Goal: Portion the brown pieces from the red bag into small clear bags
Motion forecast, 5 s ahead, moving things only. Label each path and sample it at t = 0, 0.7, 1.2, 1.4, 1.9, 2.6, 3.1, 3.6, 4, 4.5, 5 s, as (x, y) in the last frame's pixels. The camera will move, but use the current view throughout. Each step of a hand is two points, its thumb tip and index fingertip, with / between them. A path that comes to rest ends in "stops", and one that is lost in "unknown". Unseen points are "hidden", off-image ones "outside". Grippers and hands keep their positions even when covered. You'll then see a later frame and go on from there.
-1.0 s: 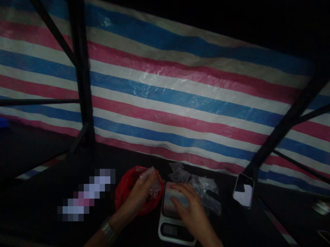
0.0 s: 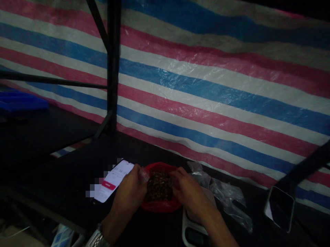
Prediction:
small clear zip bag: (143, 176) (142, 174) (156, 181) (158, 181) (157, 176) (148, 176) (138, 172) (153, 176) (157, 180) (155, 178) (148, 194)
small clear scoop cup: hidden hidden (163, 177) (166, 178) (164, 178) (162, 177) (168, 175) (174, 172) (164, 177) (164, 174) (168, 188)
left hand: (144, 179)/(145, 176) (151, 172)/(146, 169) (152, 178)/(158, 174) (160, 182)/(163, 175) (161, 178)/(161, 170) (155, 173)/(152, 179) (148, 167)/(147, 175) (154, 176)/(155, 166) (159, 179)/(160, 175) (160, 179)/(158, 171) (156, 193)/(149, 190)
right hand: (177, 187)/(166, 178) (161, 184)/(156, 175) (164, 184)/(160, 172) (167, 182)/(159, 173) (172, 177)/(158, 165) (169, 182)/(158, 171) (163, 185)/(153, 171) (175, 177)/(169, 167) (167, 184)/(156, 173) (168, 177)/(157, 168) (178, 194)/(165, 184)

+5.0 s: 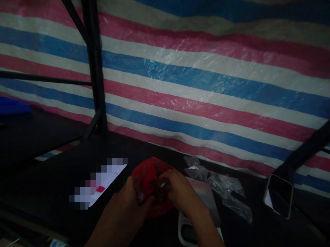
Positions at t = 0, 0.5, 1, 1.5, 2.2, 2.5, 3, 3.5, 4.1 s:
small clear zip bag: (139, 193) (125, 190) (130, 181) (139, 182) (138, 178) (186, 179) (201, 199) stops
small clear scoop cup: (163, 185) (148, 188) (159, 171) (159, 175) (158, 181) (157, 183) stops
left hand: (148, 191)/(140, 189) (136, 179)/(129, 181) (142, 176)/(136, 177) (146, 179)/(143, 179) (148, 183)/(138, 163) (161, 192)/(148, 161) (157, 190)/(160, 173) (158, 186)/(160, 174) (153, 182)/(154, 172)
right hand: (173, 191)/(158, 181) (156, 191)/(146, 180) (158, 180)/(152, 167) (152, 179)/(132, 171) (145, 183)/(141, 179) (192, 169)/(190, 174) (212, 183)/(206, 185) (219, 178)/(213, 177) (212, 178)/(206, 179)

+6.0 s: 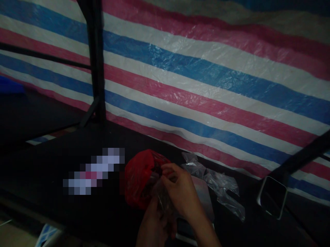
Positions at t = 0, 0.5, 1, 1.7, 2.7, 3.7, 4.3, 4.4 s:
small clear zip bag: (163, 196) (165, 191) (194, 193) (194, 193) (168, 201) (120, 192) (138, 187) (136, 187)
small clear scoop cup: (154, 176) (154, 176) (154, 176) (154, 176) (154, 176) (151, 177) (144, 177) (149, 172)
left hand: (164, 190)/(169, 200) (164, 202)/(160, 189) unknown
right hand: (163, 178)/(158, 167) (165, 178)/(163, 164) (202, 179)/(200, 173) (210, 177)/(203, 175) (178, 187)/(173, 190) (153, 180)/(148, 173) (156, 179)/(136, 176) (162, 175)/(145, 169)

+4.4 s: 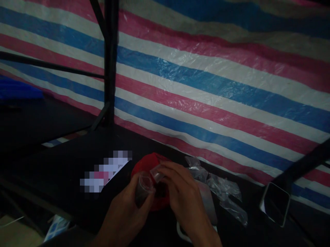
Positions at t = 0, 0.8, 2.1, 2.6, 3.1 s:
small clear zip bag: (144, 188) (168, 189) (203, 201) (203, 201) (203, 191)
small clear scoop cup: (157, 173) hidden (160, 180) stops
left hand: (150, 186)/(148, 179) (171, 196)/(169, 171) unknown
right hand: (170, 176)/(155, 170) (177, 188)/(175, 184) (235, 180)/(230, 178) (211, 187)/(208, 183) (201, 184)/(199, 180)

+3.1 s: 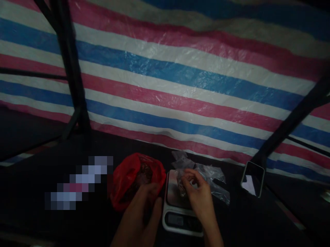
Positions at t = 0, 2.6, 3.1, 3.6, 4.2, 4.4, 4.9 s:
small clear zip bag: (184, 182) (148, 165) (149, 172) (144, 171) (151, 156) stops
small clear zip bag: hidden hidden hidden (168, 154) (175, 162) (176, 164) (176, 161)
right hand: (182, 176)/(182, 172) (150, 155)/(149, 162) (149, 163)/(150, 167) (141, 158)/(141, 161) (168, 150)/(166, 153) (177, 161)/(177, 159) (177, 164)/(173, 161)

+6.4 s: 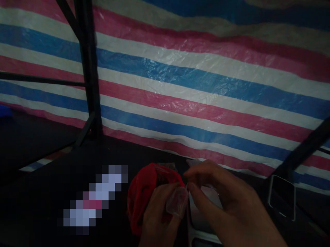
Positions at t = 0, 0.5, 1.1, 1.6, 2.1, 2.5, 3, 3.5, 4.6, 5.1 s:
small clear scoop cup: hidden hidden hidden hidden hidden hidden (158, 184) (172, 183) (166, 179) (159, 197)
small clear zip bag: (177, 202) (178, 195) (182, 196) (136, 185) (129, 184) (124, 184) (136, 189) (162, 193) (125, 183) (125, 207)
left hand: (181, 198)/(180, 188) (178, 193)/(178, 180) (175, 201)/(180, 185) (143, 181)/(142, 179) unknown
right hand: (188, 187)/(181, 184) (196, 182)/(190, 176) (219, 176)/(213, 174) (180, 184)/(173, 183) (174, 191)/(162, 182) (158, 195)/(147, 185) (160, 192)/(153, 179) (177, 193)/(167, 179) (171, 183)/(158, 174) (170, 203)/(153, 193)

